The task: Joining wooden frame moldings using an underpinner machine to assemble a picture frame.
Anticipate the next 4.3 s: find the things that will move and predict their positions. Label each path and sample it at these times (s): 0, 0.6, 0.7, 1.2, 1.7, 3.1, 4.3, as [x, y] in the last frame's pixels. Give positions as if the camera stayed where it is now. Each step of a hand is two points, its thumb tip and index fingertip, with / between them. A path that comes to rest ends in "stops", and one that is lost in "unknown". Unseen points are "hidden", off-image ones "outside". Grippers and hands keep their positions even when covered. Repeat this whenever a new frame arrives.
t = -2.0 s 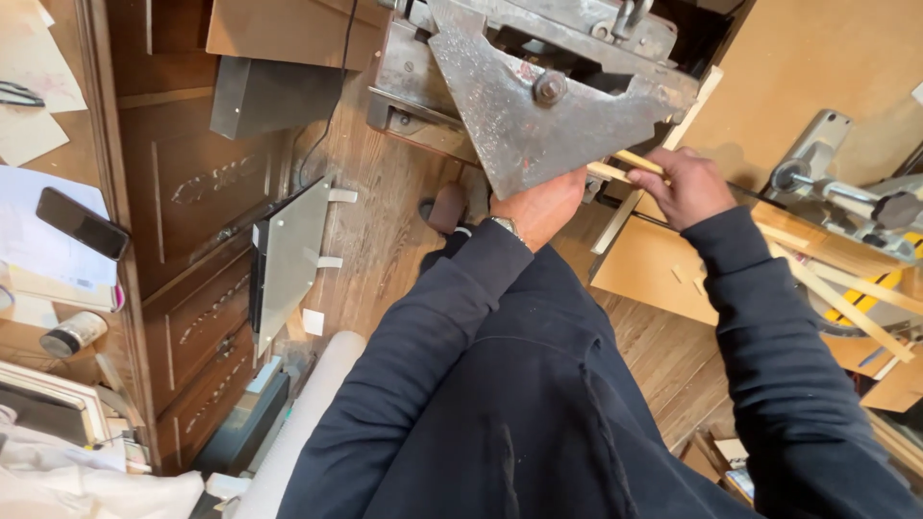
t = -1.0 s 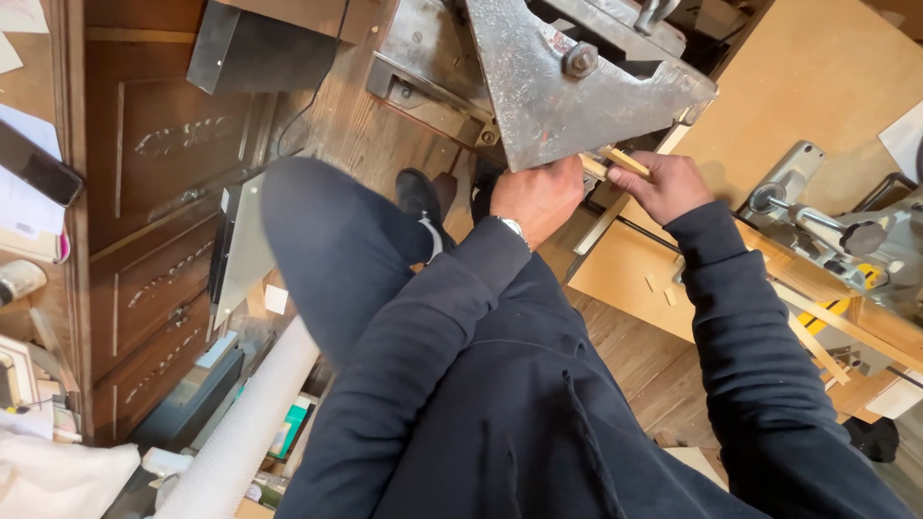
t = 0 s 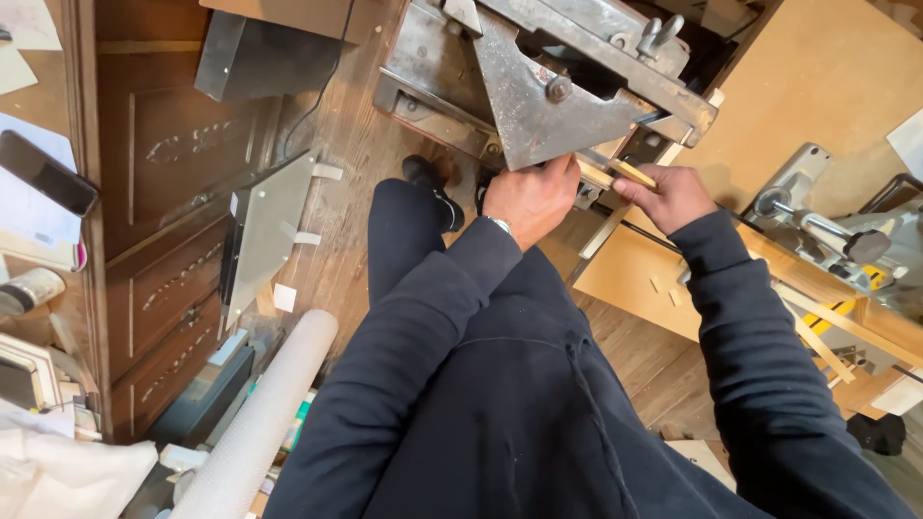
long wooden molding strip: [600, 177] [594, 176] [593, 173] [592, 171] [591, 175] [408, 237] [298, 240]
short wooden molding piece: [633, 174] [627, 169] [626, 167] [628, 164] [622, 168] [426, 276] [289, 176]
left hand: [559, 180]/[562, 164] [560, 179]/[559, 171] [560, 177]/[558, 171] [561, 174]/[558, 168] [556, 175]/[553, 163] [300, 177]/[296, 135] [282, 153]/[288, 132]
right hand: [617, 188]/[621, 186] [608, 178]/[613, 183] [608, 178]/[611, 180] [607, 175]/[612, 178] [600, 178]/[606, 178] [411, 243]/[424, 233] [290, 179]/[305, 184]

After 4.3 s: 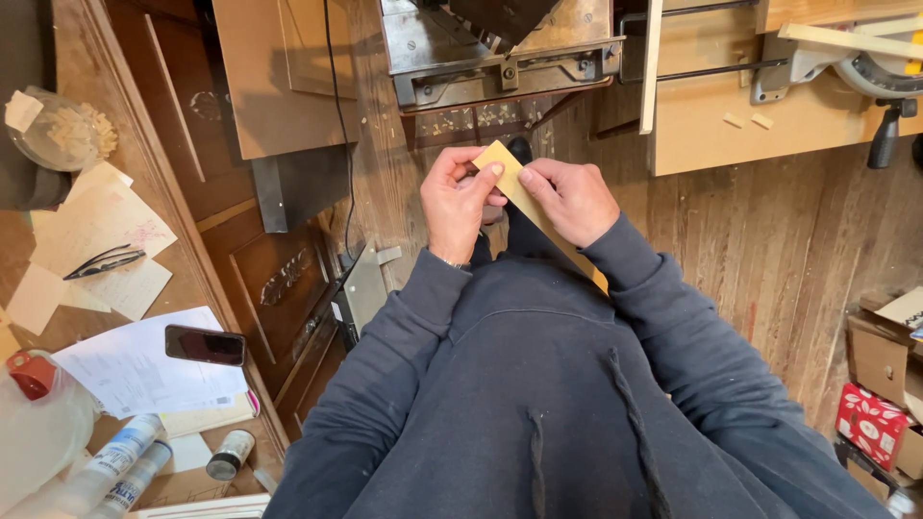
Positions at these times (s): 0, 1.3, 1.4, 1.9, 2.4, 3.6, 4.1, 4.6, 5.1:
long wooden molding strip: [545, 225] [596, 227] [632, 218] [647, 190] [544, 136] [356, 73] [347, 73] [410, 64] [418, 66]
short wooden molding piece: [511, 179] [557, 229] [571, 222] [582, 201] [459, 167] [334, 79] stops
small wood offcut: [733, 121] [733, 121] [733, 121] [704, 129] [712, 159] hidden hidden hidden hidden
left hand: [496, 165]/[487, 149] [524, 238]/[527, 232] [535, 235]/[536, 219] [543, 211]/[546, 190] [417, 183]/[418, 154] [318, 96]/[338, 74] [312, 93]/[333, 73] stops
right hand: [523, 173]/[524, 178] [614, 188]/[614, 159] [703, 138]/[708, 124] [701, 136]/[712, 128] [710, 166]/[723, 158] [366, 63]/[361, 58] [364, 77]/[367, 70] [351, 101]/[370, 73] [367, 102]/[382, 59]

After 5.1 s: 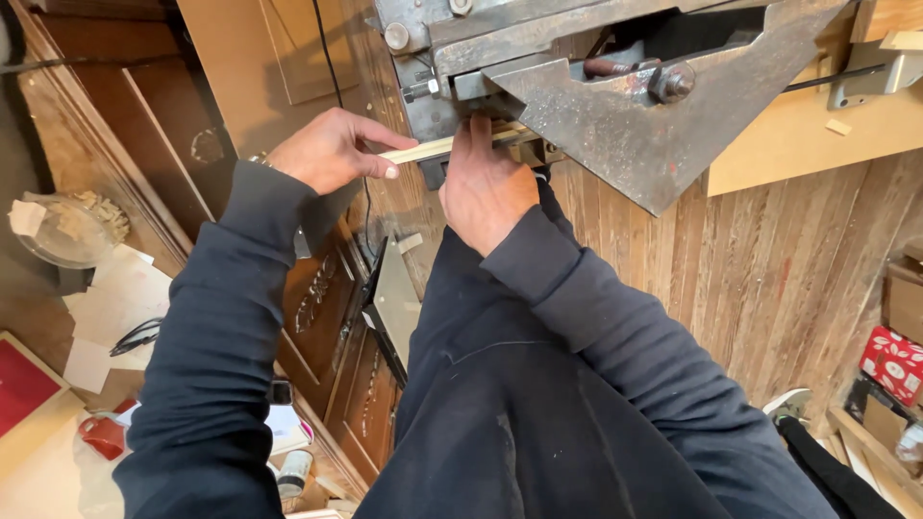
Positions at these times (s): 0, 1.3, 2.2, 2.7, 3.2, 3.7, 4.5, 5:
long wooden molding strip: [505, 134] [503, 131] [509, 126] [516, 144] [512, 147] [514, 157] [505, 148] [503, 137]
left hand: [396, 174]/[416, 145] [394, 169]/[413, 141] [395, 174]/[411, 141] [338, 209]/[320, 166] [369, 165]/[358, 154] [345, 170]/[342, 154] [436, 143]/[449, 133] [463, 137]/[455, 124]
right hand: [455, 178]/[469, 133] [472, 172]/[474, 122] [454, 190]/[464, 121] [456, 202]/[467, 137] [455, 202]/[460, 144] [458, 213]/[460, 152] [449, 208]/[444, 154] [452, 200]/[446, 159]

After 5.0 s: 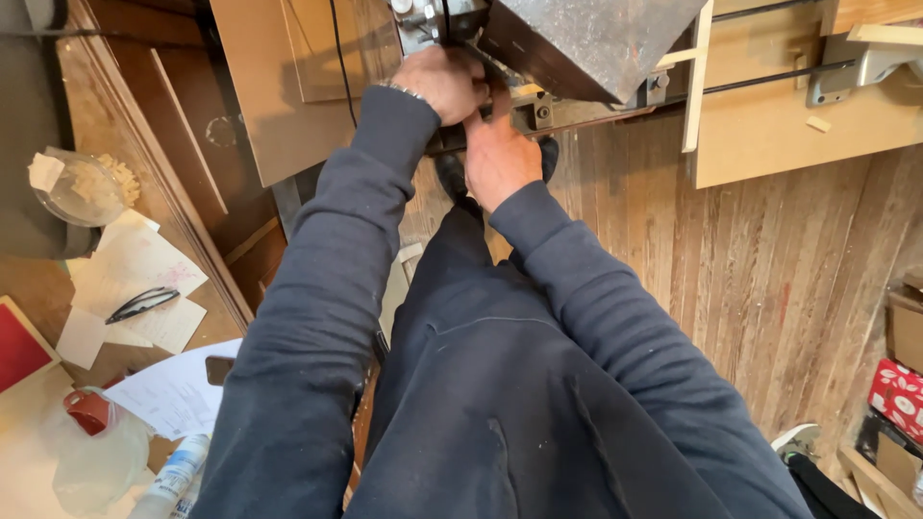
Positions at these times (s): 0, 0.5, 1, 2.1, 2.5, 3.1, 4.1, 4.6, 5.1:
long wooden molding strip: [528, 91] [534, 93] [528, 93] [499, 106] [503, 96] [512, 97] [498, 109] stops
right hand: [476, 151]/[473, 107] [483, 147]/[476, 108] [481, 149]/[473, 112] [504, 165]/[479, 118] [521, 148]/[507, 109] [538, 147]/[533, 123] [683, 69]/[676, 65] [675, 70]/[666, 65] [671, 63]/[668, 58]

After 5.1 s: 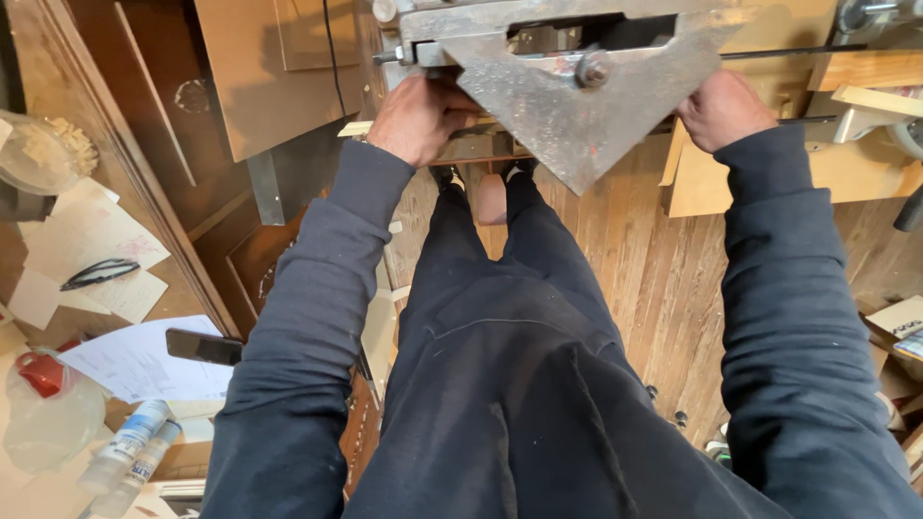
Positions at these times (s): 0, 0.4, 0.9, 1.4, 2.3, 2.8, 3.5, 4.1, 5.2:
long wooden molding strip: [487, 121] [512, 102] [533, 108] [575, 104] [644, 92] [443, 117] [444, 106] [449, 102] [442, 107]
small wood offcut: [807, 158] [807, 158] [819, 162] [792, 125] hidden hidden hidden hidden hidden
left hand: [469, 118]/[473, 110] [375, 87]/[393, 75] [398, 117]/[415, 110] [423, 102]/[435, 92] [439, 109]/[437, 89] [430, 105]/[437, 95] [426, 102]/[433, 89] [429, 97]/[432, 83] [431, 96]/[433, 84]
right hand: [672, 89]/[670, 82] [728, 141]/[720, 152] [783, 169]/[804, 158] [749, 135]/[753, 126] [529, 123]/[531, 95] [529, 111]/[527, 76] [548, 96]/[558, 57] [535, 109]/[531, 80] [548, 105]/[540, 89]

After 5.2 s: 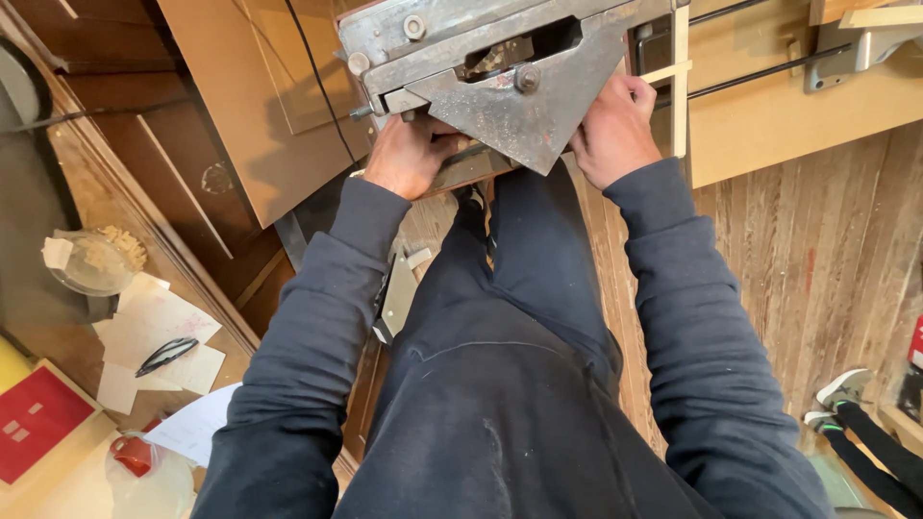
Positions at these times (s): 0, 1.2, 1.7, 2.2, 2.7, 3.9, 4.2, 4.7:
long wooden molding strip: [473, 148] [675, 75] [673, 74] [665, 72] [477, 143] [662, 87] [655, 83] [482, 143]

